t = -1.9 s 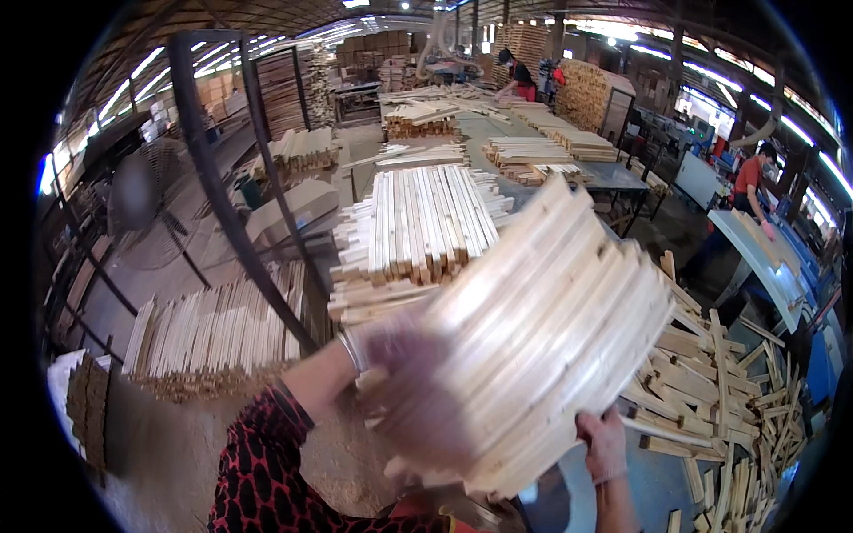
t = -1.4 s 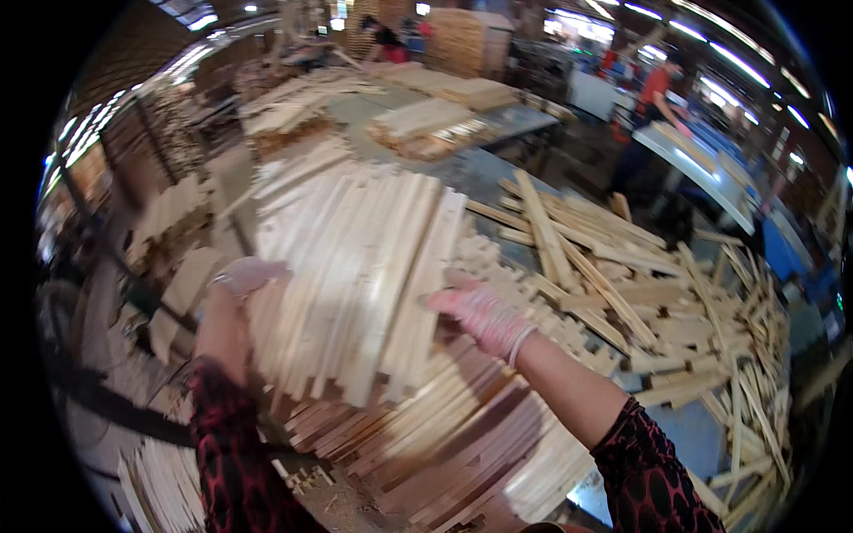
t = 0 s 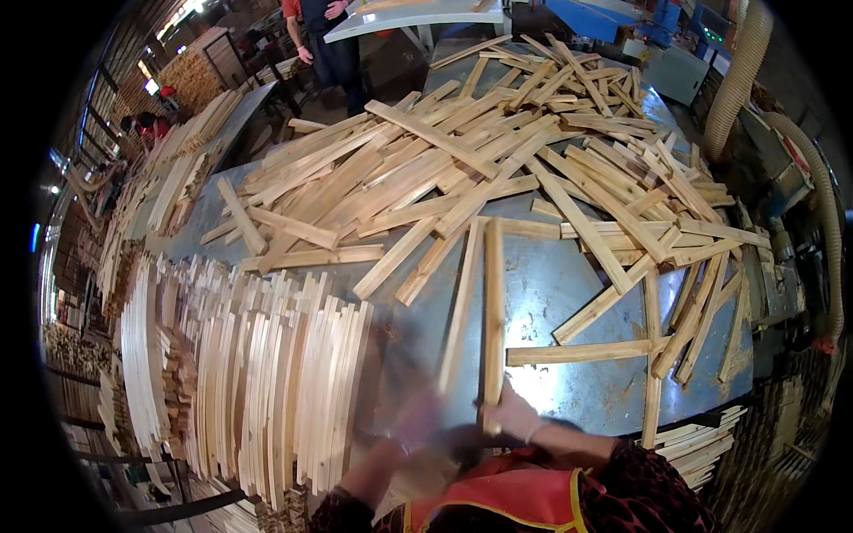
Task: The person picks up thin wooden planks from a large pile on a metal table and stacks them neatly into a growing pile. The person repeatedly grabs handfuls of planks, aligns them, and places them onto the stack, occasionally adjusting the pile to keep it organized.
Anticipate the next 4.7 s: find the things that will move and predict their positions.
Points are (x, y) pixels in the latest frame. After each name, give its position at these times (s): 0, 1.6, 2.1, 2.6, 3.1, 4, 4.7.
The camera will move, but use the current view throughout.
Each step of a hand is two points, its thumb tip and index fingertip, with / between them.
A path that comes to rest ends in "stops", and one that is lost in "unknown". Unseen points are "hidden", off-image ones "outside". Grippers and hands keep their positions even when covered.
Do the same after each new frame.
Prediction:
thin wooden plank: (584, 353) (584, 353) (503, 330) (397, 361) (386, 355) hidden hidden
pair of wooden planks: hidden hidden hidden (462, 213) (462, 213) (458, 350) (397, 378)
thin wooden plank: hidden (497, 209) (497, 209) (497, 209) (491, 218) (504, 287) (504, 280)
left hand: (446, 414)/(447, 395) (498, 376)/(485, 352) (403, 407)/(381, 386) (391, 418)/(374, 395) (392, 278)/(374, 233) (470, 449)/(460, 425) (414, 431)/(400, 404)
right hand: (475, 406)/(483, 383) (520, 380)/(508, 354) (527, 355)/(527, 324) (479, 333)/(483, 327) (461, 243)/(457, 244) (480, 400)/(493, 375) (465, 335)/(471, 313)

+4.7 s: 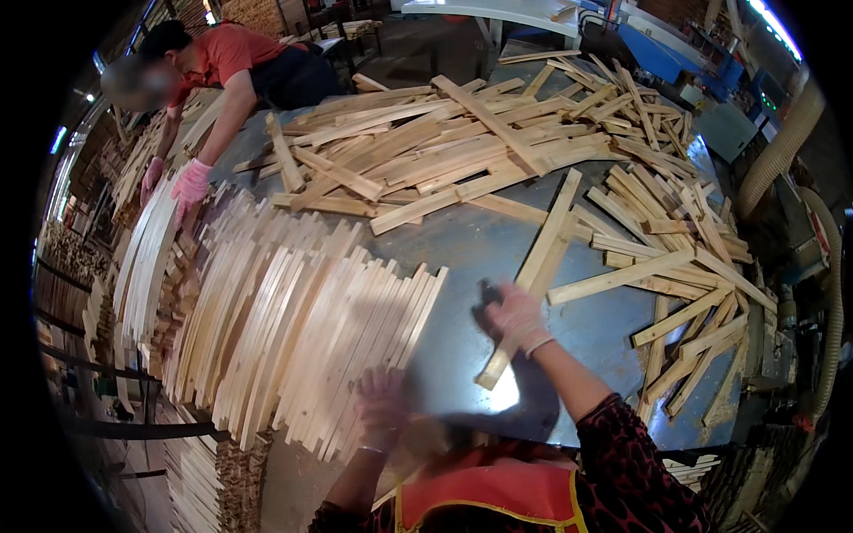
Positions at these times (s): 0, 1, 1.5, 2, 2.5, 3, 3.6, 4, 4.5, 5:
thin wooden plank: (530, 273) (445, 353) (440, 331) hidden hidden hidden hidden hidden hidden hidden
thin wooden plank: hidden (596, 300) (596, 300) (460, 296) (412, 368) hidden hidden hidden hidden hidden
thin wooden plank: hidden hidden hidden hidden (584, 312) (584, 312) (525, 320) (423, 378) (408, 378) hidden
left hand: (408, 398)/(401, 368) (427, 443)/(416, 425) (411, 384)/(396, 363) (447, 316)/(443, 306) (363, 373)/(347, 352) (328, 386)/(319, 359) (453, 399)/(443, 369) (331, 406)/(320, 396) (291, 384)/(281, 370) (208, 394)/(215, 401)
right hand: (484, 314)/(494, 295) (439, 375)/(453, 346) (438, 253)/(437, 241) (516, 293)/(486, 302) (445, 372)/(445, 346) (504, 325)/(512, 308) (518, 335)/(535, 313) (438, 384)/(437, 366) (290, 334)/(300, 336) (293, 329)/(305, 334)

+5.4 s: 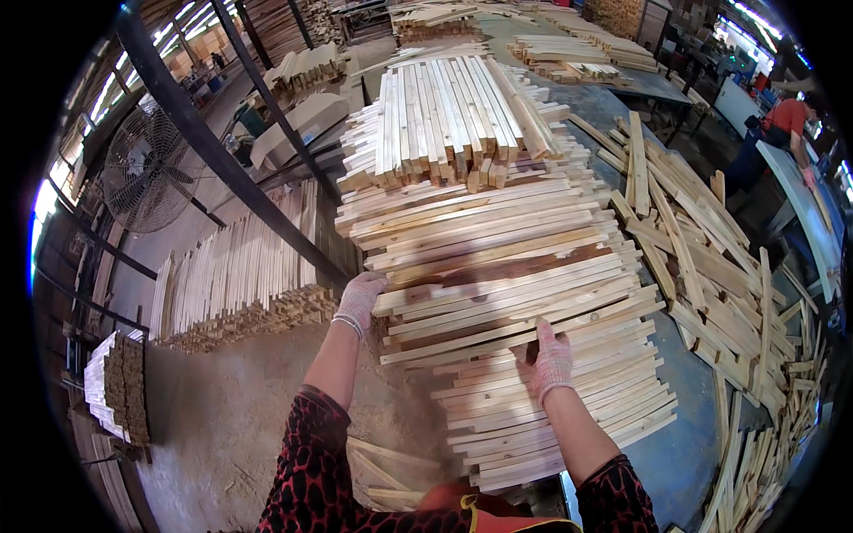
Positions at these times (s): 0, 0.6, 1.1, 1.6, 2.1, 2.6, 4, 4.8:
bundle of pale and dark planks: (507, 300) (513, 302) (512, 303) (516, 288) (520, 291) (552, 293) (340, 341) (220, 285)
left hand: (388, 280)/(388, 277) (389, 282)/(392, 272) (389, 291)/(376, 292) (469, 275)/(459, 255) (502, 265)/(485, 260) (559, 265)/(531, 247) (268, 456)/(217, 414) (208, 303)/(190, 297)
right hand: (541, 318)/(545, 321) (543, 319)/(549, 322) (526, 326)/(533, 333) (520, 325)/(546, 336) (524, 322)/(548, 335) (546, 339)/(560, 333) (362, 426)/(357, 400) (236, 298)/(243, 289)

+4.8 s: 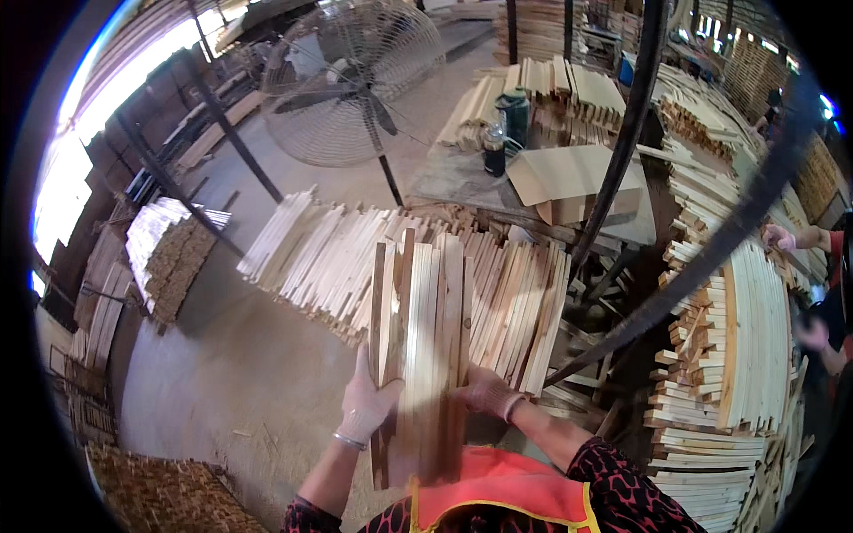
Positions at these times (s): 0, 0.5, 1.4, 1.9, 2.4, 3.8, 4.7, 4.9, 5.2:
bundle of pale and dark planks: (420, 353) (482, 308) (513, 316) hidden hidden hidden hidden hidden hidden
bundle of pale planks: hidden hidden hidden outside outside outside (771, 366) (774, 378) (774, 378)
left hand: (402, 384)/(362, 344) (465, 306)/(451, 288) (509, 317)/(510, 308) (505, 521)/(526, 504) outside/(581, 532) outside (746, 350)/(734, 334) (719, 332)/(709, 314) (706, 483)/(729, 455)
right hand: (449, 394)/(453, 375) (492, 324)/(505, 328) (495, 499)/(505, 498) outside outside outside (774, 406)/(781, 386) (749, 442)/(752, 421) outside

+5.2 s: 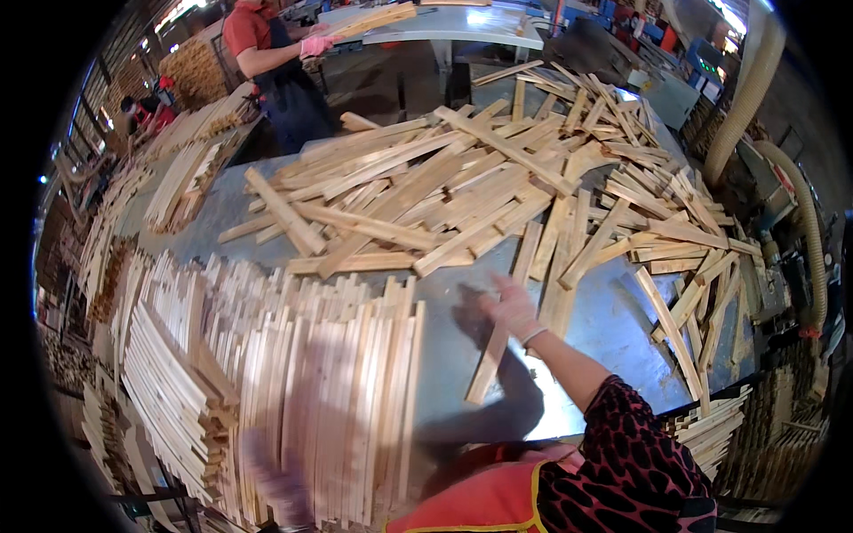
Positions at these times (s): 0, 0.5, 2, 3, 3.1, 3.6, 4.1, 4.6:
thin wooden plank: (507, 313) (527, 296) (427, 387) hidden hidden hidden hidden hidden
thin wooden plank: (594, 244) (607, 255) hidden hidden hidden hidden hidden hidden
thin wooden plank: hidden hidden (500, 344) (517, 384) (517, 384) (502, 367) (432, 379) hidden
thin wooden plank: hidden hidden hidden hidden hidden (533, 358) (533, 358) (542, 289)
left hand: (286, 450)/(248, 432) (520, 372)/(503, 351) (403, 429)/(384, 415) (413, 420)/(390, 411) (422, 417)/(399, 408) (449, 412)/(417, 395) (438, 422)/(419, 405) (440, 418)/(430, 405)
right hand: (477, 299)/(485, 277) (569, 296)/(574, 280) (525, 331)/(512, 318) (520, 379)/(496, 366) (511, 385)/(492, 365) (488, 332)/(490, 335) (454, 391)/(451, 378) (532, 317)/(520, 311)

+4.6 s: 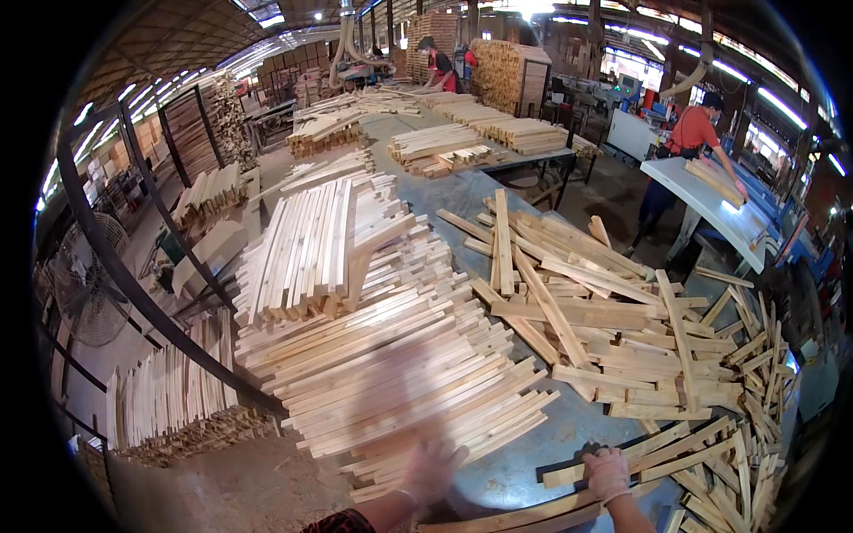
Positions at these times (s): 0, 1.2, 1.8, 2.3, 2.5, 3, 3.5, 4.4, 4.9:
thin wooden plank: (616, 456) (518, 471) (397, 392) hidden hidden hidden hidden hidden hidden
thin wooden plank: (586, 510) (560, 503) (470, 465) hidden hidden hidden hidden hidden hidden
thin wooden plank: hidden hidden hidden (640, 440) (639, 444) (658, 492) (449, 474) (560, 472) (517, 454)
thin wooden plank: hidden hidden hidden hidden hidden outside outside outside (682, 491)
left hand: (457, 469)/(462, 455) (475, 518)/(487, 501) (353, 420)/(361, 409) (467, 518)/(482, 487) outside/(511, 508) outside/(587, 530) (473, 499)/(470, 491) (494, 498)/(506, 461) (457, 486)/(472, 462)
right hand: (588, 470)/(584, 459) (555, 493)/(585, 473) (496, 484)/(502, 472) (639, 438)/(649, 416) (638, 451)/(642, 436) (619, 511)/(645, 502) (517, 528)/(525, 500) outside/(641, 527) (673, 515)/(679, 511)

